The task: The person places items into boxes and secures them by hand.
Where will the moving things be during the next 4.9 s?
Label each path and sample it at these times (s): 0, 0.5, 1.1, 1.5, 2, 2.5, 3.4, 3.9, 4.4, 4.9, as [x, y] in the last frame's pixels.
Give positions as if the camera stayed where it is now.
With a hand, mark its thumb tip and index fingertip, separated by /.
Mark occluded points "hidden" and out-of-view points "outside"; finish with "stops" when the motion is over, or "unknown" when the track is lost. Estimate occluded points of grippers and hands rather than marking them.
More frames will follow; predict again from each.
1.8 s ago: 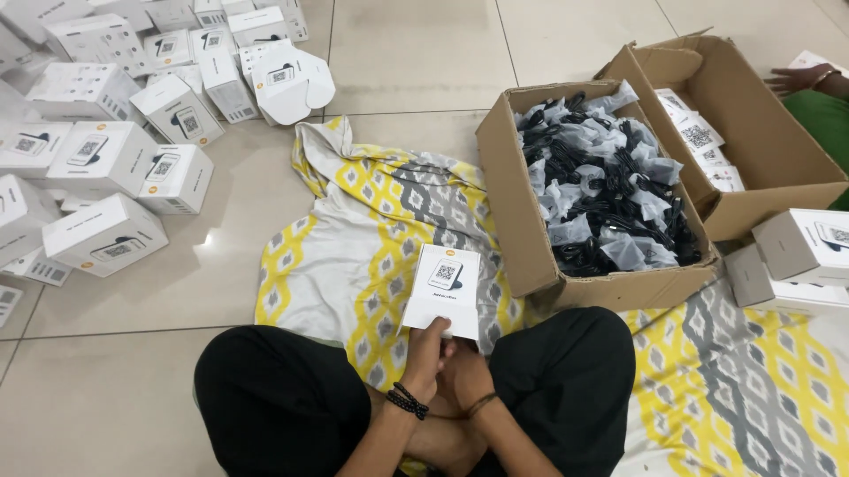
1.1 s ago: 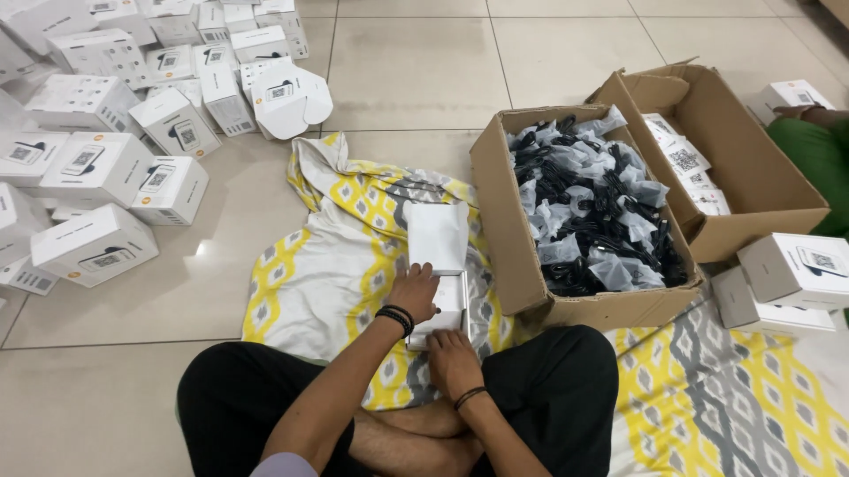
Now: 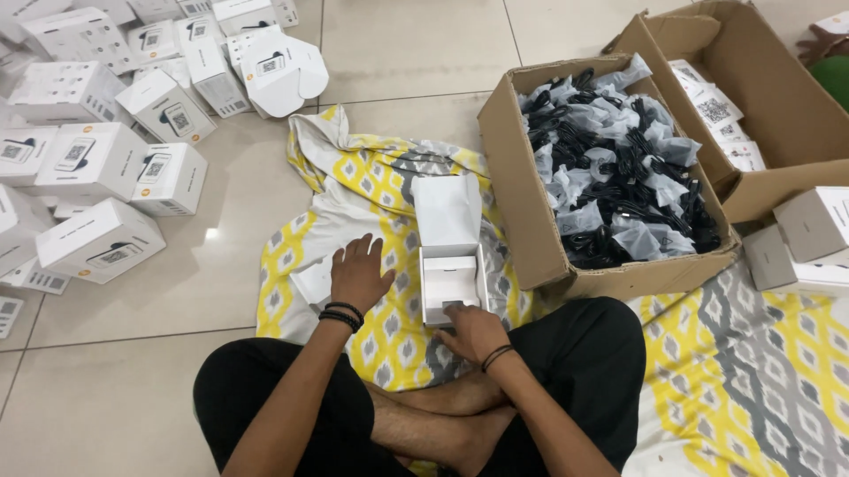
white cardboard insert: [318, 280] [334, 278] [334, 278] [334, 278] [334, 278] [334, 278] [334, 278] [345, 263] [468, 261] [459, 275]
coiled black cable: hidden [616, 234] [662, 257] [471, 278] [440, 278] [440, 278] [440, 278] [440, 278] hidden hidden
adapter in translucent bag: hidden [580, 217] [583, 207] [456, 217] [447, 280] [455, 284] [456, 271] [455, 275] hidden hidden
left hand: [390, 276]/[375, 242] [528, 264]/[528, 250] [572, 224]/[575, 204] [467, 231]/[457, 220] [439, 259]/[440, 265] [434, 293]/[437, 265] [436, 306]/[425, 265] [355, 287]/[322, 282] [434, 288]/[433, 263] [426, 283]/[428, 269]
right hand: [444, 328]/[454, 314] [605, 236]/[611, 227] [683, 269]/[675, 268] [492, 270]/[494, 271] [444, 303]/[450, 273] [454, 280]/[454, 288] [451, 273]/[462, 255] [366, 263]/[373, 237] [494, 269]/[505, 245] [485, 281]/[494, 258]

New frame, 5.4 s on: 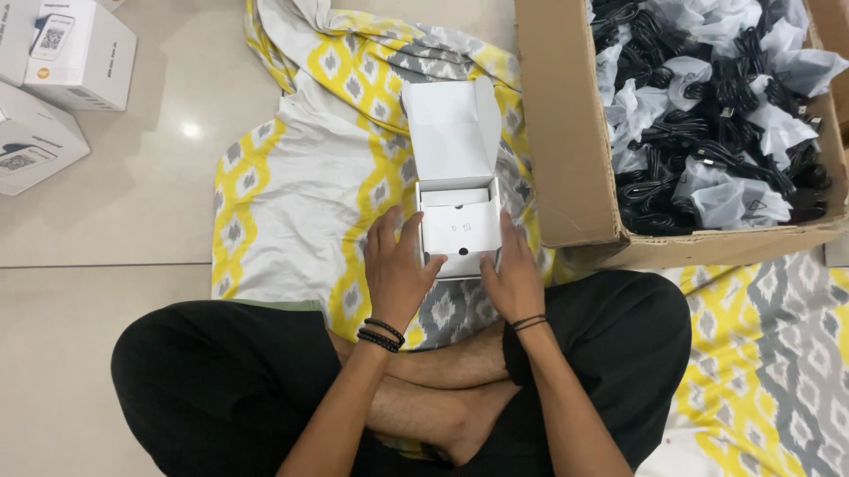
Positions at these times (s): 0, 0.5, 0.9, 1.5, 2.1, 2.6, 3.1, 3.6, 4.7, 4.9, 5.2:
white product box with QR picture: [458, 215] [456, 221] [453, 212] [469, 228] [461, 220] [468, 215] [460, 198] outside hidden hidden hidden
left hand: [440, 255]/[419, 217] [440, 247]/[450, 185] [424, 151]/[397, 137] [393, 181]/[434, 181] [391, 200]/[414, 161] [417, 207]/[432, 171] [429, 221]/[402, 171] outside unknown
right hand: [486, 256]/[508, 212] [494, 269]/[504, 211] [513, 151]/[502, 150] [551, 181]/[501, 179] [546, 217]/[509, 176] [532, 210]/[506, 176] [495, 226]/[509, 178] outside outside outside outside

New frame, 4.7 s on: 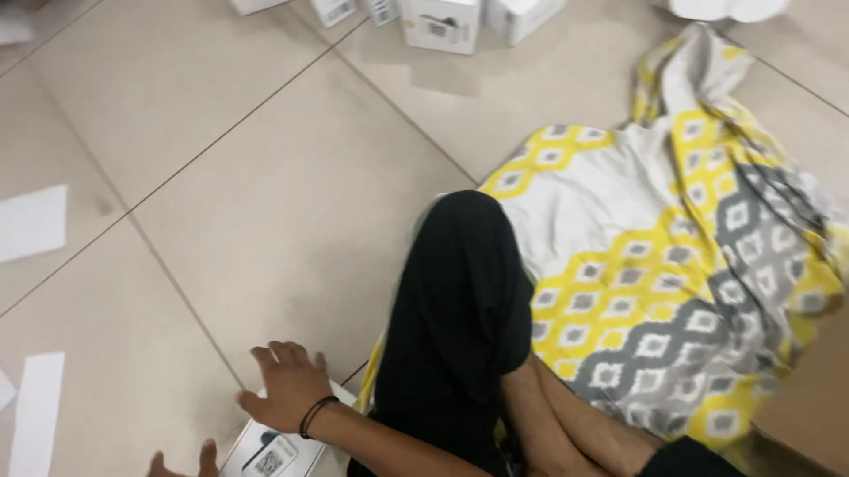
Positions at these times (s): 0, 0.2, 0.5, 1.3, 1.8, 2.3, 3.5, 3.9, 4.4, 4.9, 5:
white product box with QR picture: [281, 448] [277, 448] [228, 319] [717, 295] [724, 294] [719, 319] [683, 294] [724, 292] stops
white cardboard insert: hidden hidden hidden hidden hidden [761, 327] [783, 212] [607, 200] [606, 192] stops
right hand: [246, 406]/[263, 354] [264, 426]/[283, 365] [321, 347]/[349, 250] [701, 357]/[700, 358] [661, 351]/[697, 336] [645, 343]/[658, 337] [635, 343]/[652, 337] [719, 373]/[743, 357] outside outside outside

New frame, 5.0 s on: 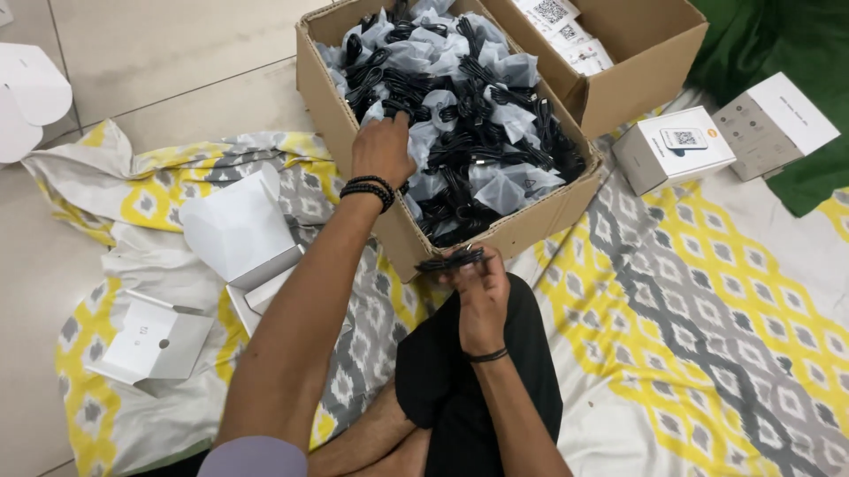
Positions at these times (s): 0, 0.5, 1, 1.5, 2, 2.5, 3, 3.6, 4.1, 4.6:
white cardboard insert: [151, 342] [151, 342] [151, 342] [151, 342] [151, 342] [151, 342] [151, 342] [151, 342] [146, 331] [251, 302]
coiled black cable: [451, 261] [333, 282] [272, 314] [270, 310] [270, 310] [270, 310] [270, 310] [270, 310] [270, 310] hidden
adapter in translucent bag: [375, 115] [231, 257] [226, 320] [272, 352] [281, 332] [307, 303] [306, 289] [290, 286] [297, 286] hidden
left hand: [400, 153]/[400, 130] [208, 278]/[219, 265] [215, 348]/[205, 318] [251, 341]/[250, 341] [260, 338]/[261, 326] [282, 317]/[264, 291] [284, 327]/[264, 288] [273, 323]/[260, 286] [166, 362]/[131, 364] [221, 351]/[211, 320]
right hand: [469, 261]/[470, 251] [337, 289]/[332, 271] [279, 320]/[260, 301] [281, 372]/[269, 344] [280, 348]/[274, 330] [305, 299]/[316, 310] [302, 278]/[306, 277] [293, 294]/[294, 278] [187, 310]/[173, 277] [299, 283]/[299, 256]

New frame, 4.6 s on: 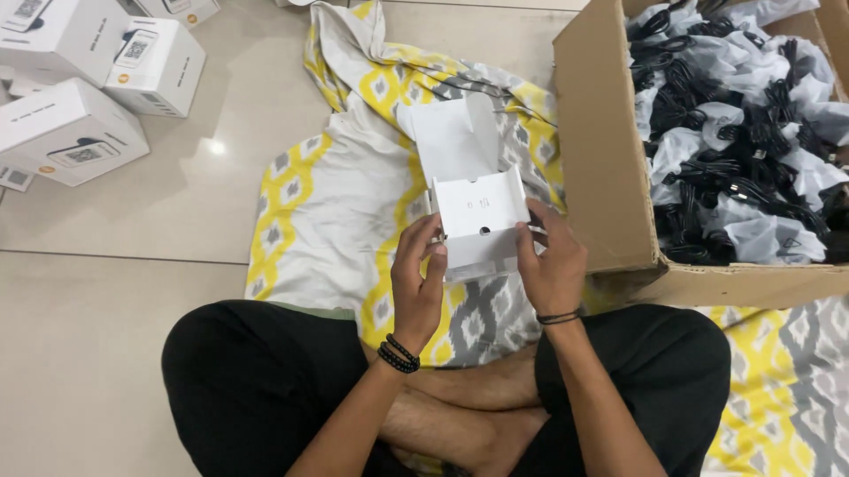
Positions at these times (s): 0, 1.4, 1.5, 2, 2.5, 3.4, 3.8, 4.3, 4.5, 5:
white product box with QR picture: [470, 212] [472, 208] [475, 206] [472, 236] [480, 225] [755, 197] outside outside hidden hidden
left hand: [440, 247]/[438, 217] [403, 135]/[423, 129] [399, 150]/[435, 144] [454, 232]/[420, 205] [416, 191]/[431, 150] [634, 268]/[683, 195] outside [503, 291]/[508, 243] [144, 430]/[110, 400] outside
right hand: [519, 223]/[530, 200] [559, 139]/[508, 142] [567, 152]/[510, 152] [499, 231]/[509, 202] [568, 212]/[525, 177] [747, 276]/[818, 251] outside [637, 286]/[648, 251] [193, 472]/[182, 414] outside

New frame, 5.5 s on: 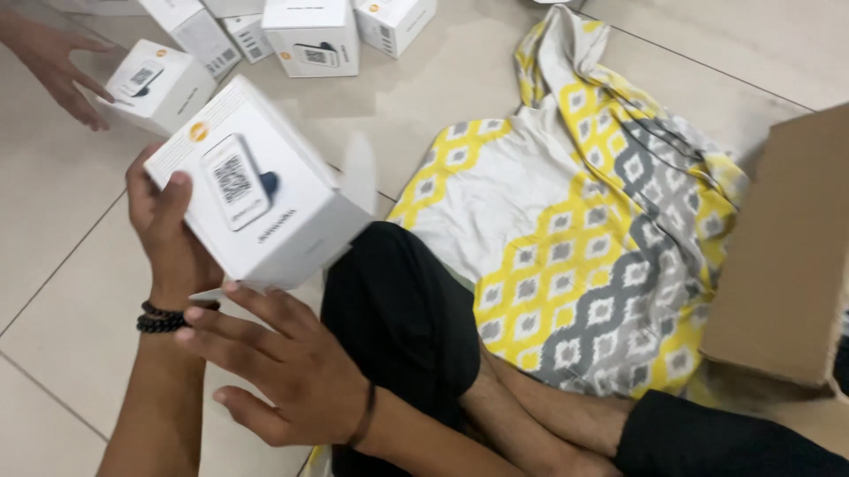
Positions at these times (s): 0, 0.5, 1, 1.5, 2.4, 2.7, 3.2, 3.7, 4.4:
white product box with QR picture: [252, 186] [640, 242] [634, 252] [672, 237] [662, 252] [628, 245] [628, 255] [645, 249] [645, 249]
white cardboard insert: hidden hidden hidden hidden [625, 253] [643, 251] [698, 220] [520, 212] [546, 203]
left hand: [184, 177]/[172, 152] [623, 186]/[620, 163] [601, 307]/[661, 275] [640, 265]/[664, 247] [743, 174]/[785, 153] [621, 251]/[627, 235] [661, 240]/[678, 188] [514, 210]/[523, 174] [720, 353]/[720, 331]
right hand: [225, 395]/[201, 325] [664, 275]/[692, 253] [665, 281]/[668, 275] [630, 307]/[635, 293] [589, 308]/[607, 287] [588, 309]/[609, 283] [594, 299]/[606, 285] [647, 283]/[663, 272] outside

